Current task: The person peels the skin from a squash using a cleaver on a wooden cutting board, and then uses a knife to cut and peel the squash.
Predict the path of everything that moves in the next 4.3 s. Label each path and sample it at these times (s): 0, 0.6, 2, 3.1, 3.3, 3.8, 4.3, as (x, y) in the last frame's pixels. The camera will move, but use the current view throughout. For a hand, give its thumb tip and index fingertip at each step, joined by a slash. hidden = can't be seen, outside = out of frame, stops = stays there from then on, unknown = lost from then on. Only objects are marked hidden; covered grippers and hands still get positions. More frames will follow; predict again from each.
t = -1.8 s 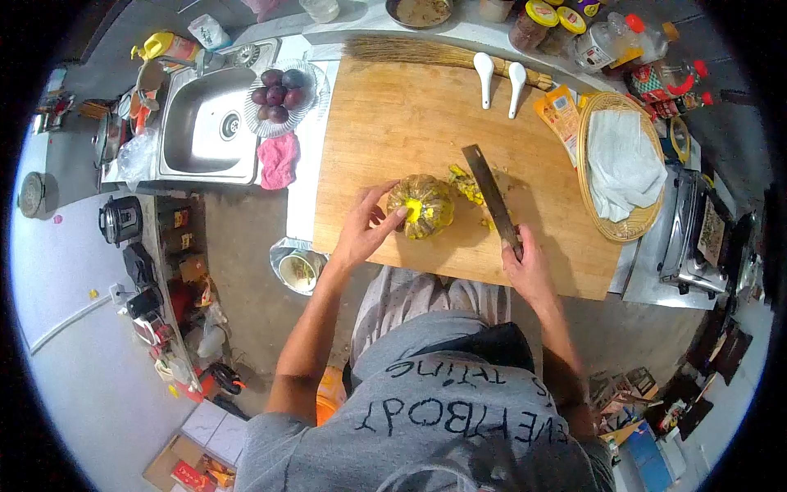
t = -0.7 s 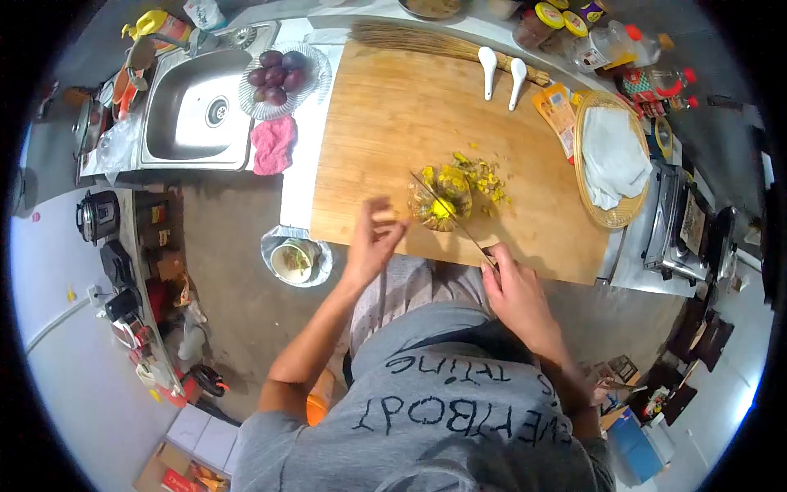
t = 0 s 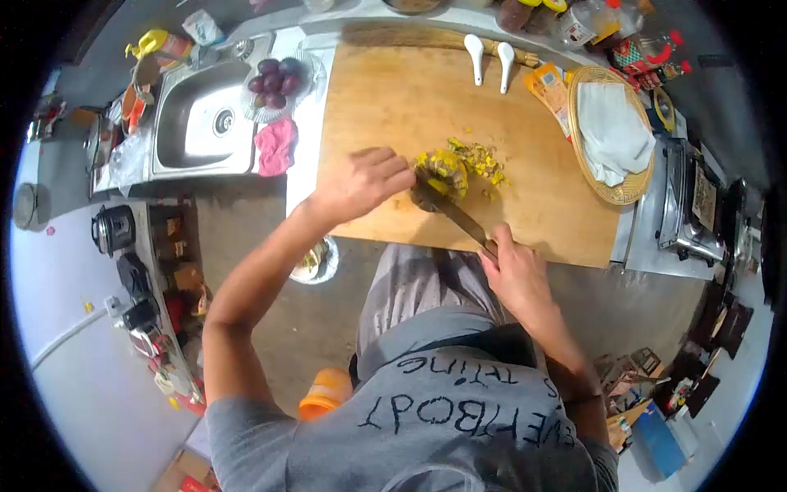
black cleaver with wooden handle: (453, 213) (447, 203) (447, 205) (452, 207) (459, 207) (431, 175) (433, 177)
left hand: (392, 189)/(401, 182) (387, 167)/(404, 164) (385, 171)/(408, 166) (399, 174)/(410, 170) (405, 179)/(424, 178) (418, 189)/(400, 171) (428, 192)/(410, 174)
right hand: (481, 258)/(493, 245) (474, 249)/(489, 245) (477, 251)/(484, 242) (477, 252)/(482, 243) (484, 250)/(488, 244) (471, 234)/(475, 232) (466, 236)/(475, 233)

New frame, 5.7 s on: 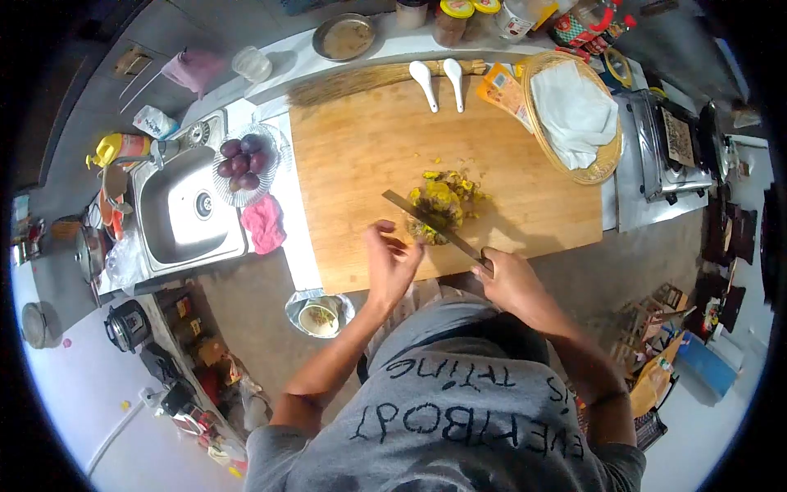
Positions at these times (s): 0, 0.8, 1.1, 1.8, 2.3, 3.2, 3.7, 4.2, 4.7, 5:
black cleaver with wooden handle: (433, 225) (501, 179) stops
long steel knife with dark handle: hidden hidden hidden hidden hidden (708, 130) (422, 251) (431, 239) stops
left hand: (412, 242)/(393, 228) (435, 240)/(409, 227) (429, 251)/(405, 229) (426, 240)/(405, 226) (420, 238)/(401, 229) (429, 238)/(407, 228) stops
right hand: (477, 270)/(486, 268) (515, 240)/(530, 235) (509, 228)/(523, 217) (647, 105)/(647, 95) (665, 2)/(659, 6) (693, 151)/(685, 161) (493, 292)/(487, 259) (493, 296)/(488, 257) (493, 291)/(488, 258) (501, 286)/(496, 265)

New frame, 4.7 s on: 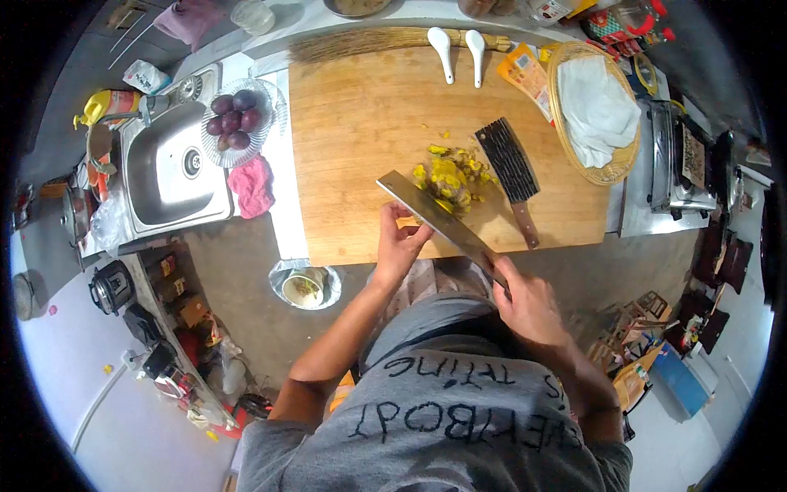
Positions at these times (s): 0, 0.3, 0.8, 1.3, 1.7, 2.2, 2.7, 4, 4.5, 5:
long steel knife with dark handle: (437, 221) (436, 220) (459, 238) (470, 226) (476, 225) (479, 227) (482, 228) (474, 246) (486, 218) (492, 223)
left hand: (431, 222)/(408, 205) (433, 221)/(409, 206) (406, 219)/(421, 201) (401, 210)/(417, 202) (407, 217)/(424, 208) (418, 213)/(429, 207) (416, 214)/(430, 209) (468, 187)/(451, 173) (485, 172)/(479, 157) (485, 178)/(481, 161)
right hand: (494, 288)/(494, 252) (503, 283)/(501, 260) (500, 287)/(498, 253) (508, 277)/(504, 247) (513, 277)/(506, 250) (511, 276)/(500, 243) (512, 274)/(502, 246) (501, 267)/(491, 238) (515, 265)/(503, 232) (516, 267)/(503, 235)

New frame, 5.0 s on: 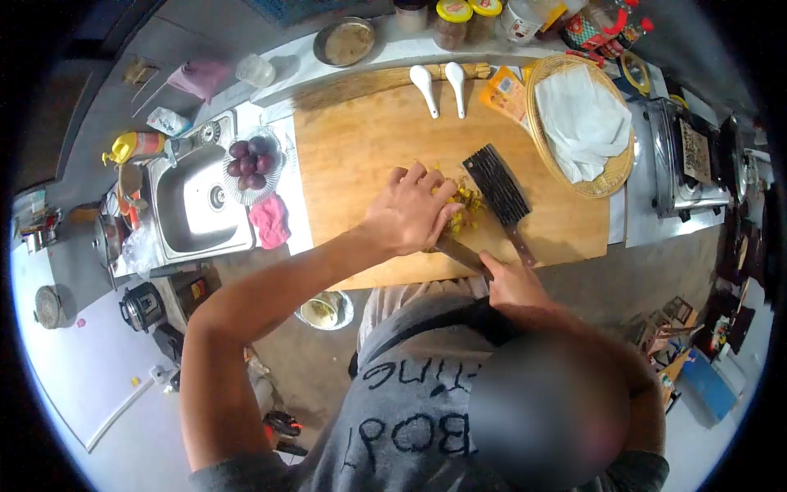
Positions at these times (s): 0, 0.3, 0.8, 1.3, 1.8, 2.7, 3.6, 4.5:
small mottled squash: (450, 226) (450, 226) (450, 226) (450, 226) (418, 233) (420, 221) (435, 221) (429, 220)
long steel knife with dark handle: (455, 251) (459, 254) (462, 258) (435, 240) (421, 261) (427, 239) (433, 240) (438, 236)
left hand: (451, 211)/(449, 195) (454, 212)/(453, 195) (450, 223)/(445, 206) (344, 248)/(338, 239) (404, 268)/(385, 260) (419, 244)/(395, 234) (438, 254)/(396, 222) (436, 264)/(391, 239)
right hand: (496, 287)/(483, 258) (498, 284)/(485, 256) (497, 278)/(483, 254) (484, 275)/(487, 263) (473, 305)/(476, 291) (474, 276)/(473, 265) (476, 289)/(476, 266) (486, 275)/(482, 263)

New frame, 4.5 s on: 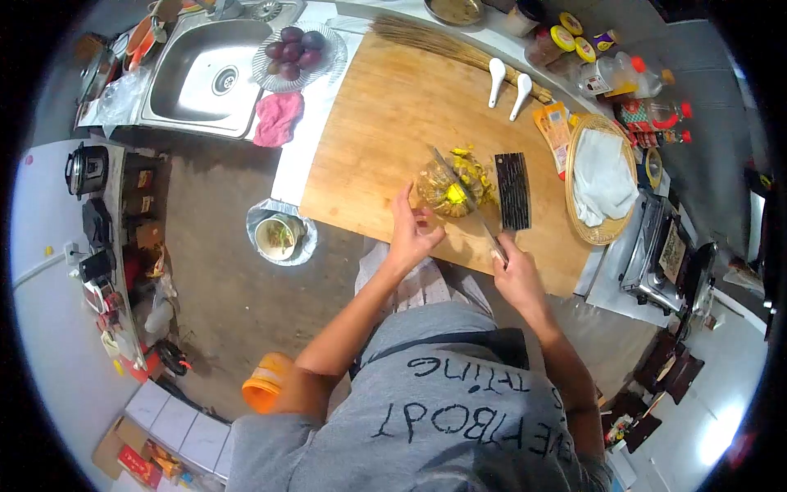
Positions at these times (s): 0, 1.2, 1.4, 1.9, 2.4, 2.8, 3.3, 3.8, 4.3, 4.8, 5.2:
small mottled squash: (448, 188) (461, 186) (461, 197) (444, 172) (438, 157) (410, 143) (435, 179) (446, 184) (443, 186) (443, 178) (443, 178)
long steel knife with dark handle: (466, 199) (467, 199) (463, 186) (458, 150) (450, 127) (401, 114) (419, 138) (433, 139) (429, 136) (439, 145) (429, 157)
left hand: (446, 228)/(414, 183) (458, 202)/(433, 179) (456, 203)/(436, 185) (440, 172)/(423, 159) (435, 162)/(413, 157) (404, 148)/(396, 151) (428, 176)/(422, 183) (434, 175)/(428, 184) (427, 181)/(426, 193) (411, 73)/(400, 71) (444, 111)/(422, 132)
right hand: (497, 255)/(497, 242) (494, 260)/(498, 240) (504, 255)/(503, 244) (494, 207)/(499, 208) (484, 171)/(493, 183) (435, 152)/(435, 147) (445, 167)/(453, 176) (460, 180)/(478, 188) (466, 183)/(474, 193) (467, 186)/(474, 195) (456, 196)/(462, 198)

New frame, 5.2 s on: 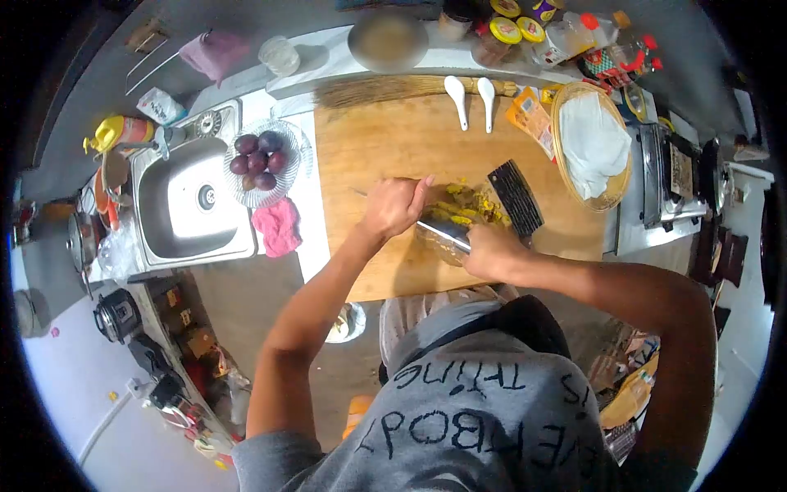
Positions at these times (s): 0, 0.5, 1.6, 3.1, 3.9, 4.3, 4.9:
long steel knife with dark handle: (432, 230) (432, 225) (436, 231) (440, 243) (440, 204) (438, 225) (429, 215)
left hand: (427, 181)/(415, 204) (432, 180)/(414, 204) (431, 188)/(418, 201) (428, 204)/(425, 191) (462, 267)/(423, 256) (467, 262)/(436, 249) (467, 263)/(427, 235)
right hand: (469, 258)/(474, 252) (471, 256)/(478, 250) (475, 255)/(479, 247) (473, 266)/(490, 246) (479, 245)/(492, 239) (477, 273)/(488, 261) (471, 266)/(478, 254)

